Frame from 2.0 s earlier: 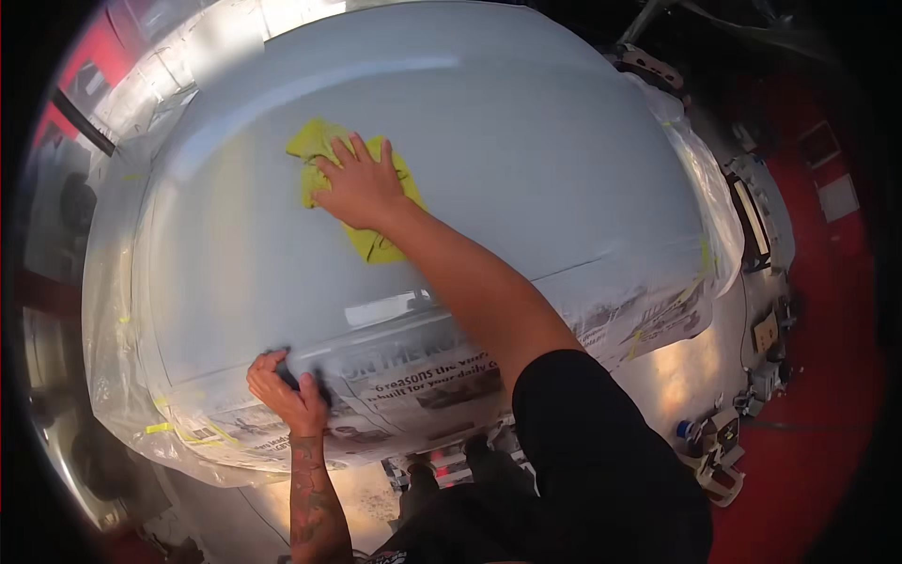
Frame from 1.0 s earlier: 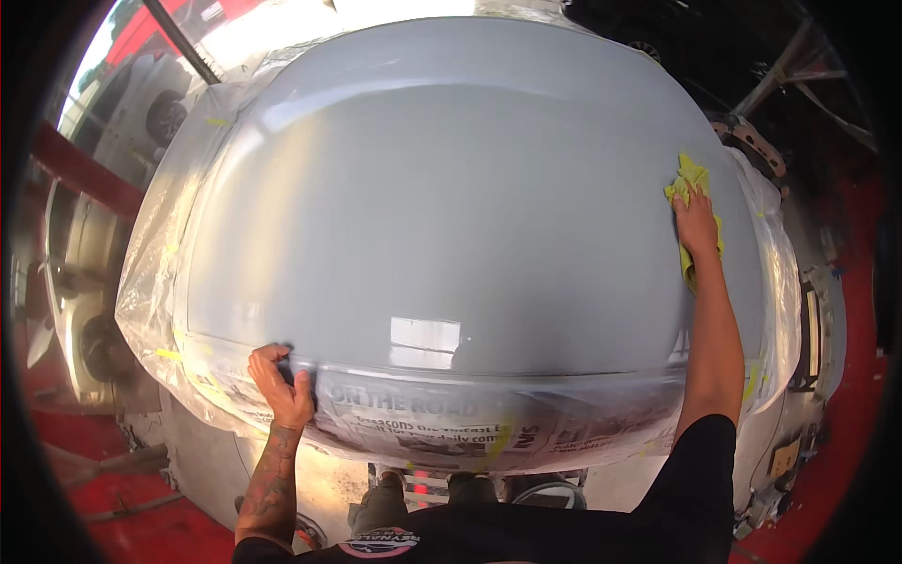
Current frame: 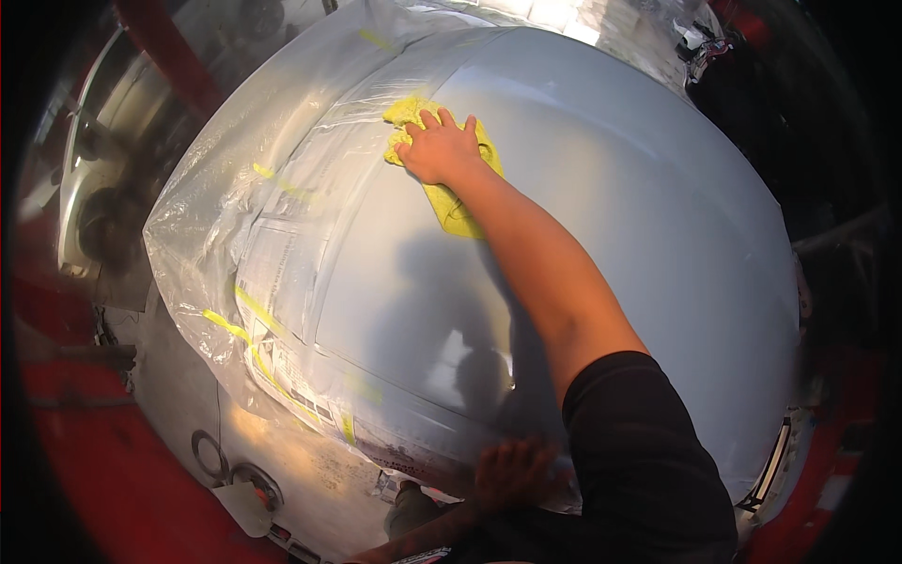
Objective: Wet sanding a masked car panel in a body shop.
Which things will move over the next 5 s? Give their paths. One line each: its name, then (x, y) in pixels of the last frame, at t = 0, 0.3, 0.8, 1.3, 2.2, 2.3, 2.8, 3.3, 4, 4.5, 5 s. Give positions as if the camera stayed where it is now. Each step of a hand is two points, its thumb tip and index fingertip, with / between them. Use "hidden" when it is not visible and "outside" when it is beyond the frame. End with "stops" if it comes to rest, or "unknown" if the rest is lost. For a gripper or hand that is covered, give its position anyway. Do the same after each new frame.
yellow-green cloth: (444, 162) (456, 130) (628, 180) (762, 329) (754, 409) (748, 446) (750, 339) (751, 365) (593, 399) (384, 310) (487, 112)
left hand: (564, 467)/(548, 443) (555, 478)/(537, 453) (531, 469)/(504, 440) (460, 446)/(435, 418) (375, 430)/(351, 404) (379, 423)/(354, 397) (493, 424)/(472, 405) (500, 429)/(474, 407) (550, 458)/(537, 446) (566, 470)/(552, 457) (557, 470)/(551, 460)
right hand: (402, 146)/(413, 124) (428, 106)/(440, 90) (623, 149)/(628, 132) (768, 306)/(773, 293) (774, 404)/(773, 413) (768, 425)/(767, 432) (740, 324)/(747, 307) (754, 347)/(760, 333) (574, 438)/(559, 409) (376, 345)/(351, 319) (451, 100)/(451, 85)

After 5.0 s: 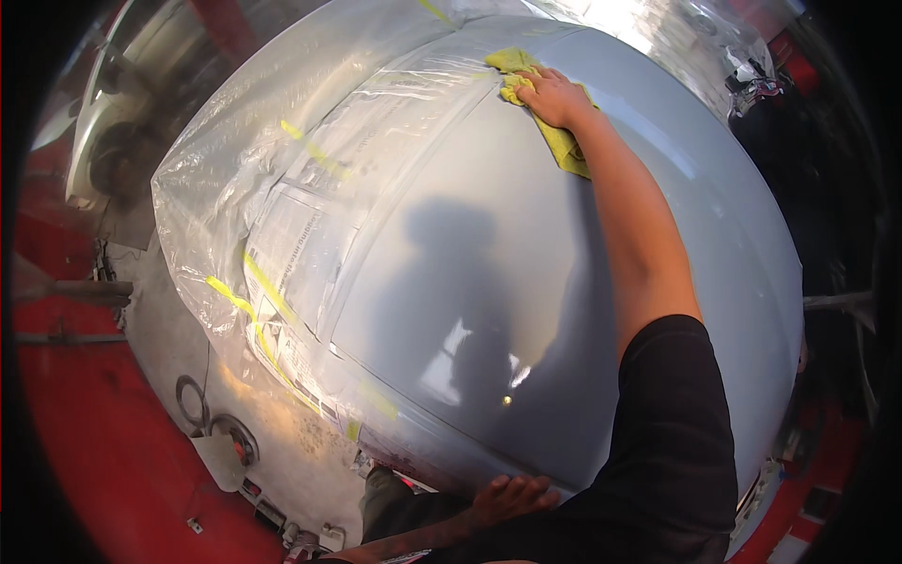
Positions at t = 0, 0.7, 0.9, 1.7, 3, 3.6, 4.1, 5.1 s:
yellow-green cloth: (547, 113) (470, 211) (455, 253) (439, 323) (397, 554) outside outside (497, 541)
left hand: (549, 492)/(546, 482) (578, 485)/(573, 463) (581, 483)/(588, 447) (323, 488)/(318, 470) outside/(406, 557) outside outside/(404, 553) (311, 528)/(308, 520)
right hand: (513, 93)/(513, 76) (407, 234)/(407, 200) (386, 303)/(383, 269) (373, 384)/(374, 365) outside/(452, 561) outside outside (443, 545)/(449, 539)

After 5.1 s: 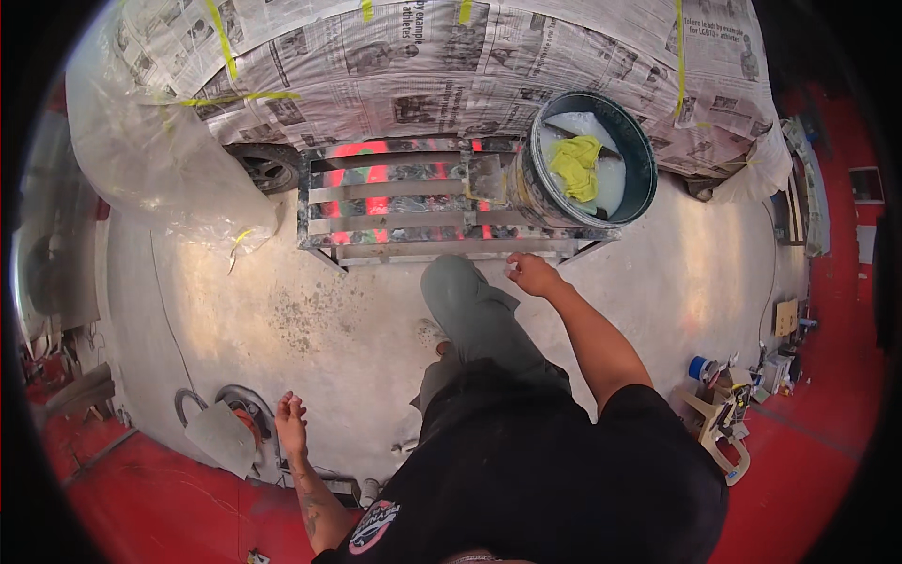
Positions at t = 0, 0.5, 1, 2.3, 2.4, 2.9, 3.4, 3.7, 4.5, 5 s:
yellow-green cloth: (575, 166) (575, 166) (575, 166) (575, 166) (575, 166) (416, 346) (406, 425) (389, 414) (306, 285) hidden
dark teal bucket with wire handle: (588, 162) (588, 162) (588, 162) (547, 193) (530, 219) (436, 377) (422, 449) (402, 445) (292, 314) (297, 257)
dark grey sandpaper sheet: (488, 178) (488, 178) (486, 182) (492, 450) (505, 468) (525, 502) (514, 508) (514, 508) hidden hidden
long dark sanding block: (589, 141) (589, 141) hidden hidden hidden hidden (431, 435) (416, 435) hidden hidden
left hand: (292, 397)/(290, 393) (443, 246)/(428, 243) (485, 195)/(468, 198) (500, 457)/(505, 455) (514, 472)/(518, 469) (535, 499)/(538, 496) (533, 455)/(543, 439) (517, 459)/(526, 450) outside (136, 497)/(139, 501)
right hand: (508, 273)/(509, 259) (524, 237)/(521, 228) (598, 197)/(588, 154) (614, 90)/(605, 147) (605, 124)/(596, 190) (412, 405)/(449, 406) (385, 479)/(394, 479) (366, 472)/(369, 468) (269, 323)/(272, 322) (291, 295)/(297, 282)

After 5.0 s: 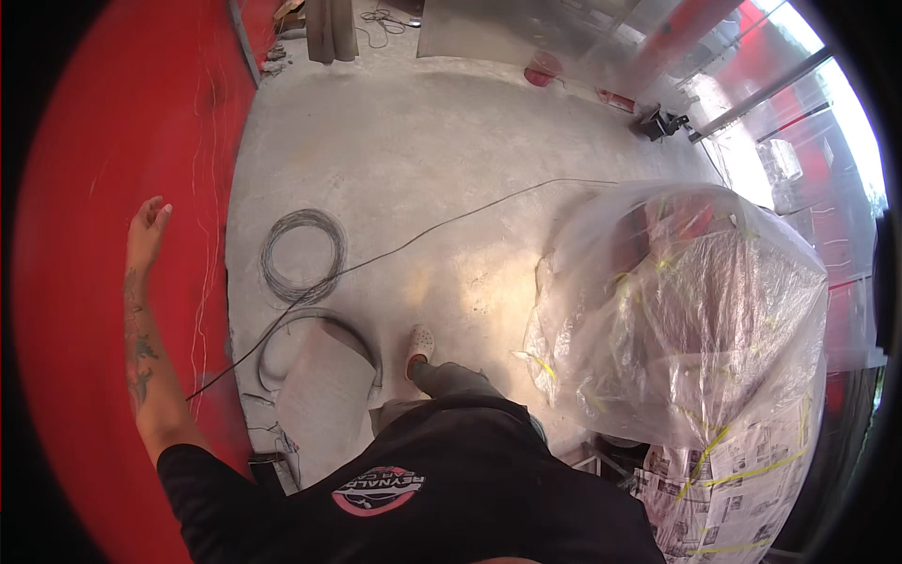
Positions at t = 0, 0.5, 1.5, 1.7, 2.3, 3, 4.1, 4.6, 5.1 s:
dark teal bucket with wire handle: (536, 427) (522, 356) (582, 173) (606, 171) (632, 180) (688, 179) (718, 224) (736, 258) (769, 301)
long dark sanding block: hidden hidden hidden hidden hidden hidden hidden (737, 260) (771, 301)
green and black sanding block: hidden hidden hidden hidden hidden hidden hidden (744, 258) (777, 301)
left hand: (166, 211)/(156, 203) (237, 128)/(226, 136) outside (554, 14)/(542, 13) (668, 67)/(661, 66) (727, 108)/(723, 105) (766, 189)/(762, 187) (763, 262)/(759, 263) (772, 285)/(768, 288)
right hand: (530, 464)/(539, 463) (531, 393)/(530, 396) (594, 183)/(594, 183) (610, 167)/(607, 171) (637, 172)/(637, 179) (692, 169)/(694, 169) (723, 218)/(723, 217) (739, 257)/(739, 257) (773, 301)/(773, 301)

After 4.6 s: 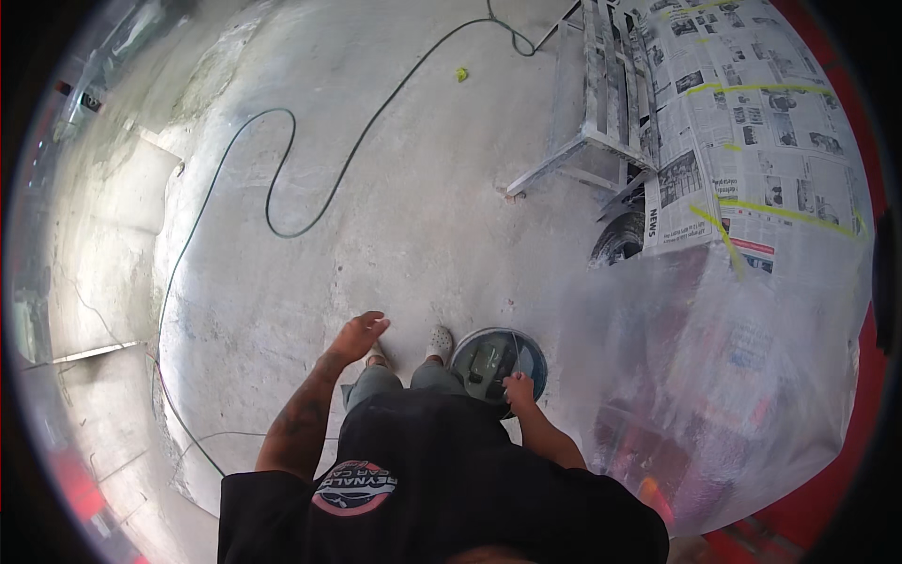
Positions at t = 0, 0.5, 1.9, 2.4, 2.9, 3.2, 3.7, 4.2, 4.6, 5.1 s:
dark teal bucket with wire handle: (499, 371) (503, 189) (721, 69) (681, 94) stops
long dark sanding block: (503, 367) (500, 191) hidden (680, 105) stops
green and black sanding block: (482, 367) (478, 150) hidden (632, 99) stops
small black sanding pad: hidden hidden hidden hidden hidden hidden hidden hidden (681, 120) (700, 113)
olive-brown sandpaper sheet: hidden hidden hidden hidden hidden hidden hidden hidden (666, 123) (682, 113)
left hand: (385, 322)/(380, 317) (531, 260)/(524, 254) (698, 53)/(690, 38) (658, 38)/(671, 59) (669, 73)/(681, 72) (681, 73)/(691, 76) (668, 77)/(676, 69) (669, 74)/(688, 73) (671, 68)/(687, 63) (670, 68)/(685, 66)
right hand: (508, 378)/(512, 379) (538, 194)/(556, 202) (718, 58)/(732, 61) (645, 112)/(651, 112) (684, 77)/(681, 82) (696, 96)/(690, 94) (626, 126)/(633, 120) (636, 125)/(639, 125) (680, 125)/(683, 128) (697, 118)/(698, 117)

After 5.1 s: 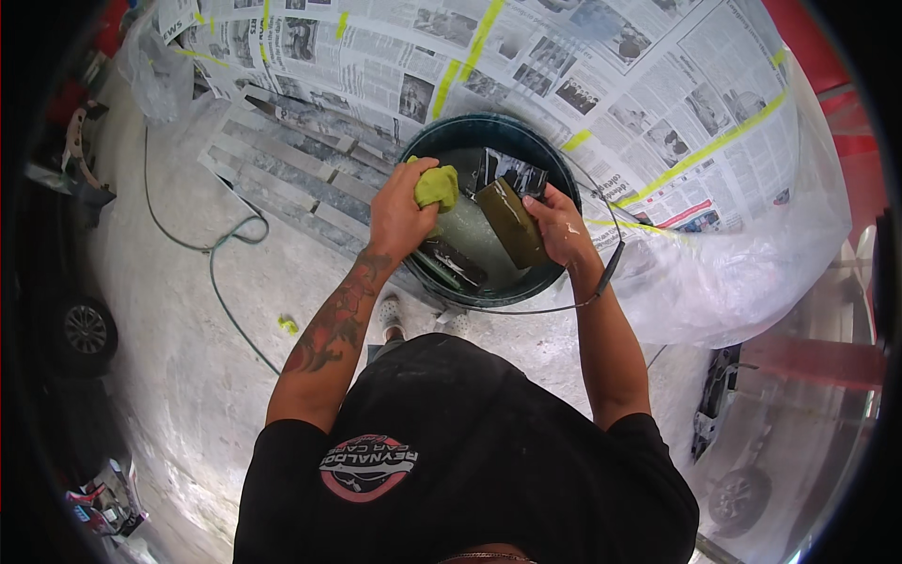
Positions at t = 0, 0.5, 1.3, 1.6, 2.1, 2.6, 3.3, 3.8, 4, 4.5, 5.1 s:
yellow-green cloth: (435, 186) (439, 192) (436, 192) (437, 193) (439, 192) (438, 194) (430, 221) (425, 234) (430, 202) (190, 289) (193, 413)
small black sanding pad: (513, 175) (488, 193) (481, 210) (480, 231) (482, 185) (516, 185) (515, 222) (571, 271) (596, 289) (581, 412) (520, 381)
olive-brown sandpaper sheet: (510, 223) (482, 224) (488, 237) (478, 241) (481, 229) hidden hidden hidden hidden hidden hidden
left hand: (428, 197)/(432, 163) (431, 201)/(436, 167) (431, 204)/(437, 170) (431, 204)/(437, 171) (436, 204)/(440, 169) (432, 204)/(437, 172) (453, 259)/(435, 229) (426, 245)/(423, 216) (431, 211)/(421, 192) (168, 299)/(178, 258) (179, 416)/(181, 401)
right hand: (524, 197)/(517, 182) (513, 220)/(508, 195) (455, 214)/(453, 201) (437, 224)/(435, 211) (479, 192)/(480, 174) (509, 180)/(501, 166) (520, 231)/(514, 209) (583, 251)/(576, 240) (604, 290)/(607, 278) (592, 410)/(588, 412) (532, 381)/(532, 383)

